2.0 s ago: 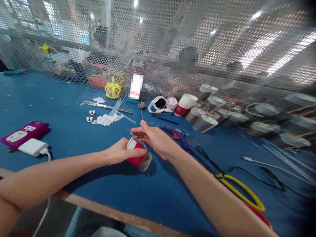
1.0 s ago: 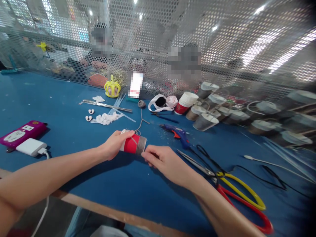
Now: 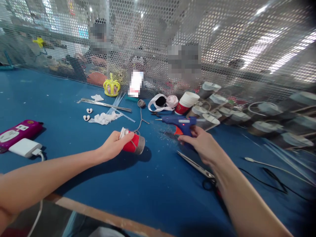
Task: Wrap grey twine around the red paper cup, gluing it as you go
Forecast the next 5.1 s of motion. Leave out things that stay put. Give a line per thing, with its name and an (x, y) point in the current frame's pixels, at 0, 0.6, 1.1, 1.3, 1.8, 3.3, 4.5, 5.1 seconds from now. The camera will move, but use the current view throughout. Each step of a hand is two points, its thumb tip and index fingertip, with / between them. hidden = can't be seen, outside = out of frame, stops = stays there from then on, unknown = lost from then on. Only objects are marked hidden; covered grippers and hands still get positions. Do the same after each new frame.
blue hot glue gun: (181, 123) (173, 151) (171, 154) (171, 153) (170, 153) (167, 157) (172, 152) (171, 149)
left hand: (135, 132)/(128, 147) (135, 135)/(134, 149) (136, 136)/(137, 147) (136, 135)/(137, 147) (135, 133)/(139, 146) (135, 131)/(135, 146) (135, 136)/(129, 150) (136, 137)/(125, 150)
right hand: (178, 135)/(179, 131) (162, 159)/(166, 167) (163, 159)/(169, 172) (164, 159)/(168, 171) (162, 158)/(165, 169) (162, 164)/(165, 171) (165, 155)/(171, 169) (162, 157)/(167, 168)

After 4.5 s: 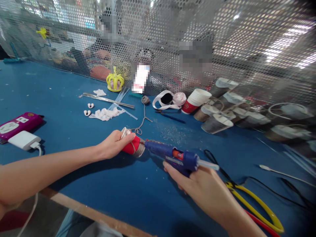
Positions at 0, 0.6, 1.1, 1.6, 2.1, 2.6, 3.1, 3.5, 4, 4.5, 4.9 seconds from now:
blue hot glue gun: (175, 157) (174, 153) (172, 149) (175, 153) (173, 161) (177, 157) (175, 151) (173, 149) (173, 149) (176, 154) (175, 159)
left hand: (136, 134)/(128, 148) (136, 135)/(124, 148) (136, 136)/(125, 149) (136, 135)/(124, 149) (136, 132)/(137, 147) (136, 136)/(132, 150) (136, 139)/(123, 152) (136, 139)/(121, 149) (136, 139)/(121, 148) (136, 137)/(121, 149) (136, 135)/(133, 151)
right hand: (167, 158)/(172, 174) (164, 159)/(169, 171) (163, 156)/(169, 171) (165, 161)/(172, 176) (167, 166)/(169, 179) (168, 162)/(174, 175) (165, 157)/(170, 171) (163, 155)/(168, 168) (164, 155)/(168, 170) (165, 159)/(177, 180) (169, 163)/(179, 180)

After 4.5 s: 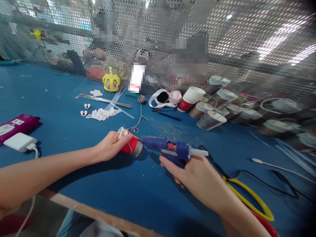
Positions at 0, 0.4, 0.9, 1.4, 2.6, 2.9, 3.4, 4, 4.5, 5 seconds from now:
red paper cup: (130, 144) (129, 144) (129, 142) (130, 143) (137, 163) (135, 161) (133, 157) (134, 159) (136, 162) (136, 163)
blue hot glue gun: (169, 149) (168, 154) (170, 153) (190, 124) (181, 136) stops
grey twine: (141, 118) (141, 118) (141, 118) (141, 118) (144, 130) (146, 134) (156, 143) (155, 143) (152, 139) (150, 140)
left hand: (132, 135)/(118, 147) (131, 133)/(130, 149) (131, 131)/(133, 145) (131, 132)/(124, 147) (136, 157)/(122, 167) (139, 150)/(123, 161) (139, 143)/(132, 156) (139, 147)/(125, 159) (139, 156)/(123, 167) (136, 157)/(119, 168)
right hand: (160, 155)/(172, 174) (163, 159)/(173, 174) (161, 161)/(168, 172) (179, 129)/(182, 133) (133, 141)/(128, 140) (145, 135)/(144, 141) (162, 129)/(162, 138) (160, 128)/(160, 137) (152, 130)/(154, 139) (148, 134)/(149, 143)

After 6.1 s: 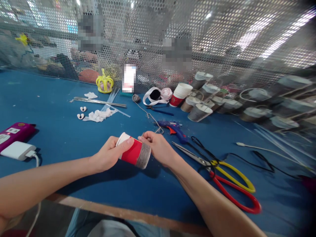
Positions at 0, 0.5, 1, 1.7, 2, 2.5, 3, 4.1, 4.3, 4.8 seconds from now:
red paper cup: (134, 151) hidden hidden (130, 140) (128, 139) (134, 143) (131, 146) (134, 153) (133, 148) (131, 143)
grey twine: (157, 128) (157, 127) (153, 129) (153, 125) (153, 125) (152, 126) (153, 125) (150, 127) (145, 118) (145, 118)
right hand: (138, 137)/(142, 144) (140, 145)/(141, 145) (144, 143)/(147, 146) (137, 140)/(146, 145) (135, 146)/(145, 149) (146, 130)/(149, 138) (141, 135)/(146, 144) (145, 134)/(129, 135) (176, 113)/(168, 118) (177, 132)/(179, 127)

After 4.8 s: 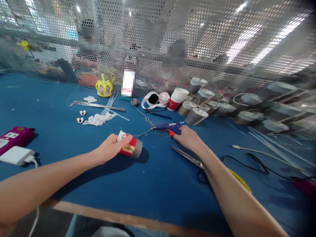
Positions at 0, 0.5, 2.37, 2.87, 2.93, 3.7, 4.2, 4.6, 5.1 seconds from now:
red paper cup: (130, 146) (116, 123) (128, 146) stops
blue hot glue gun: (172, 128) (197, 119) hidden (163, 156) (163, 156) (162, 157) (164, 153) (164, 152) (164, 149)
left hand: (131, 134)/(130, 149) (114, 113)/(117, 120) (131, 132)/(133, 147) stops
right hand: (175, 135)/(177, 131) (191, 123)/(191, 128) unknown

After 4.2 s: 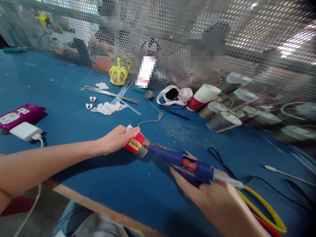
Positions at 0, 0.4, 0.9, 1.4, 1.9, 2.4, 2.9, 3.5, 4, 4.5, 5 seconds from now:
blue hot glue gun: (184, 164) (184, 163) (185, 160) (185, 162) (186, 164) (186, 164) (187, 161) (185, 166) (189, 163) (190, 161) (191, 164)
left hand: (141, 128)/(141, 144) (141, 128)/(141, 144) (141, 129)/(142, 145) (141, 129)/(141, 146) (141, 129)/(141, 146) (141, 129)/(141, 146) (142, 130)/(141, 146) (141, 129)/(140, 146) (142, 133)/(143, 148) (141, 135)/(142, 150) (141, 136)/(142, 151)
right hand: (178, 166)/(172, 171) (177, 163)/(172, 170) (177, 160)/(172, 167) (179, 169)/(172, 169) (180, 169)/(174, 171) (178, 170)/(174, 173) (180, 172)/(171, 169) (185, 179)/(172, 174) (185, 173)/(173, 171) (178, 167)/(182, 177) (178, 165)/(180, 177)

